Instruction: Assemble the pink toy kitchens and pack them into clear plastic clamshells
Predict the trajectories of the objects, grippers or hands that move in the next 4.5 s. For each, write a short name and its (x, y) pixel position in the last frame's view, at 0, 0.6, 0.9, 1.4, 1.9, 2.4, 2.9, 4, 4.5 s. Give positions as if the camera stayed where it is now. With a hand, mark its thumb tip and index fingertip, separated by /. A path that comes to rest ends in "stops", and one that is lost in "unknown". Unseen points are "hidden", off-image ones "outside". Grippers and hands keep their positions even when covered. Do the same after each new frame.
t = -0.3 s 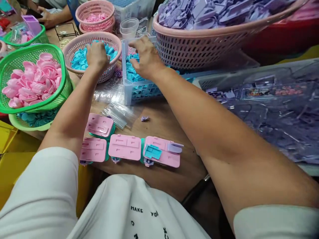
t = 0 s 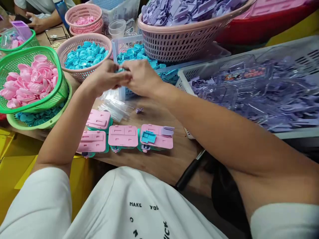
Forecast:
pink and teal toy kitchen: (157, 137) (153, 132) (153, 127) (153, 128) (157, 132) (170, 140) stops
small blue plastic shelf: (120, 70) (128, 127) (134, 125) (143, 122) (150, 119) (130, 131) (125, 131) (125, 133) (120, 129)
left hand: (128, 77)/(123, 81) (126, 130)/(129, 128) (145, 121)/(139, 123) (149, 121)/(145, 118) (153, 124)/(148, 127) (131, 126)/(133, 124) (123, 129)/(122, 127) (126, 141)/(123, 133) (115, 133)/(115, 133)
right hand: (116, 80)/(121, 82) (146, 134)/(141, 129) (145, 113)/(145, 118) (151, 109)/(151, 110) (151, 114)/(151, 115) (132, 136)/(129, 129) (125, 136)/(126, 129) (117, 137)/(126, 134) (119, 135)/(117, 129)

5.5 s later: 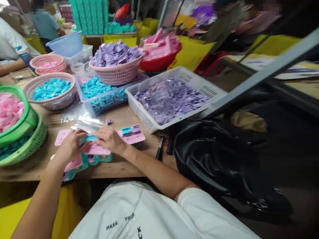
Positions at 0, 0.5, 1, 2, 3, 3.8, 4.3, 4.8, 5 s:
pink and teal toy kitchen: (97, 151) (109, 153) (109, 151) (103, 154) (104, 156) (106, 155) (106, 154) (107, 154) (109, 156)
small blue plastic shelf: (91, 139) (106, 143) (103, 142) (97, 146) hidden hidden hidden hidden hidden
small purple plastic shelf: hidden hidden hidden (106, 136) (109, 143) (110, 142) (108, 140) (109, 140) (110, 142)
left hand: (92, 142)/(90, 142) (101, 148)/(103, 148) (100, 146)/(101, 147) (102, 145)/(103, 139) (105, 138)/(108, 134) (109, 140)/(109, 142) (108, 138)/(106, 140) (107, 140)/(109, 140) (108, 141)/(111, 139)
right hand: (92, 142)/(91, 137) (105, 146)/(99, 140) (132, 94)/(131, 93) (106, 141)/(107, 137) (107, 143)/(109, 143) (107, 141)/(109, 139) (108, 138)/(108, 138) (110, 138)/(108, 140) (109, 140)/(107, 142)

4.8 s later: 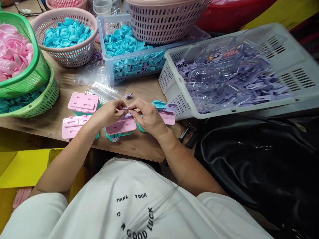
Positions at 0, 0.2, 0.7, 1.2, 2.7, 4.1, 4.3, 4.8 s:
pink and teal toy kitchen: (121, 127) (122, 129) (136, 100) stops
pink and teal toy kitchen: (84, 103) (84, 103) (85, 109) (93, 114) (111, 120) (120, 131) stops
small purple plastic shelf: (127, 112) (128, 115) (145, 92) stops
small purple plastic shelf: (129, 96) (129, 96) (124, 99) (95, 98) (130, 145) (129, 109) (125, 116) (121, 116)
left hand: (124, 112)/(125, 112) (125, 113)/(128, 112) (83, 107)/(79, 97) (99, 93)/(100, 96) (112, 122)/(116, 105) (130, 116)/(132, 112) (121, 119)/(123, 114) (129, 120)/(119, 116)
right hand: (128, 110)/(126, 112) (127, 112)/(124, 114) (124, 102)/(124, 100) (99, 98)/(96, 101) (121, 148)/(124, 147) (131, 109)/(131, 105) (123, 113)/(125, 112) (120, 115)/(119, 116)

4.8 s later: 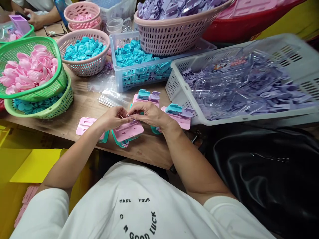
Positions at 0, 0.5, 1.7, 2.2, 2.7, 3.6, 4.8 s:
pink and teal toy kitchen: (90, 128) (90, 128) (83, 142) (91, 141) (91, 141) (91, 141) (91, 137)
small purple plastic shelf: (130, 119) (129, 114) (136, 121) stops
small purple plastic shelf: hidden hidden hidden hidden (190, 69) (93, 113) (96, 120)
left hand: (137, 123)/(127, 120) (135, 123)/(128, 113) (96, 115)/(95, 117) (64, 122)/(73, 118) (96, 117)/(93, 113) (93, 115)/(93, 113) (98, 121)/(94, 123)
right hand: (128, 118)/(128, 119) (128, 116)/(125, 116) (258, 83)/(271, 79) unknown

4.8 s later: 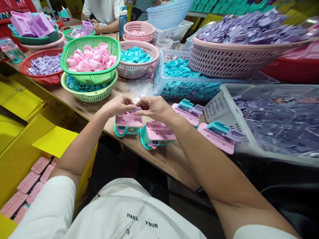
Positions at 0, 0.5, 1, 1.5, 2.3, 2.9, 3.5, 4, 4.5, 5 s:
pink and teal toy kitchen: (128, 122) (129, 121) (128, 122) (127, 122) (143, 112) stops
small purple plastic shelf: (137, 109) (135, 108) (135, 108) (134, 108) (153, 103) (153, 103) (153, 103) (153, 103) (155, 102) (157, 102)
small blue plastic shelf: hidden hidden hidden hidden hidden hidden hidden (145, 82) (145, 95) (145, 95)
left hand: (138, 110)/(134, 111) (132, 110)/(128, 110) (136, 110)/(133, 110) (135, 112)/(134, 110) (150, 88)/(144, 91) (175, 79)/(164, 83) (155, 75)/(148, 78) (147, 87)/(142, 88) (147, 100)/(145, 96) (148, 97)/(146, 100)
right hand: (132, 114)/(134, 110) (132, 112)/(131, 111) (132, 110)/(132, 110) (129, 111)/(129, 111) (190, 71)/(188, 72) (190, 72)/(184, 70) (174, 64)/(175, 67) (147, 89)/(145, 89) (146, 99)/(146, 98) (146, 101)/(146, 101)

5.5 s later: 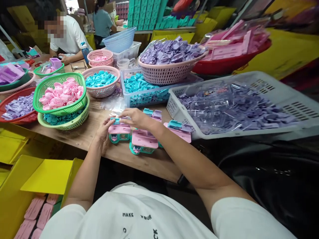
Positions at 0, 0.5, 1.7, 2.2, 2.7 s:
pink and teal toy kitchen: (178, 133) (178, 133) (178, 133) (178, 133) (166, 127)
pink and teal toy kitchen: (144, 141) (139, 136) stops
pink and teal toy kitchen: (119, 131) (117, 134) (114, 138) stops
small purple plastic shelf: (125, 121) (122, 126) (119, 131) stops
small blue plastic shelf: (115, 121) (113, 124) (111, 129) stops
right hand: (120, 120)/(118, 118) (134, 137)/(132, 130) unknown

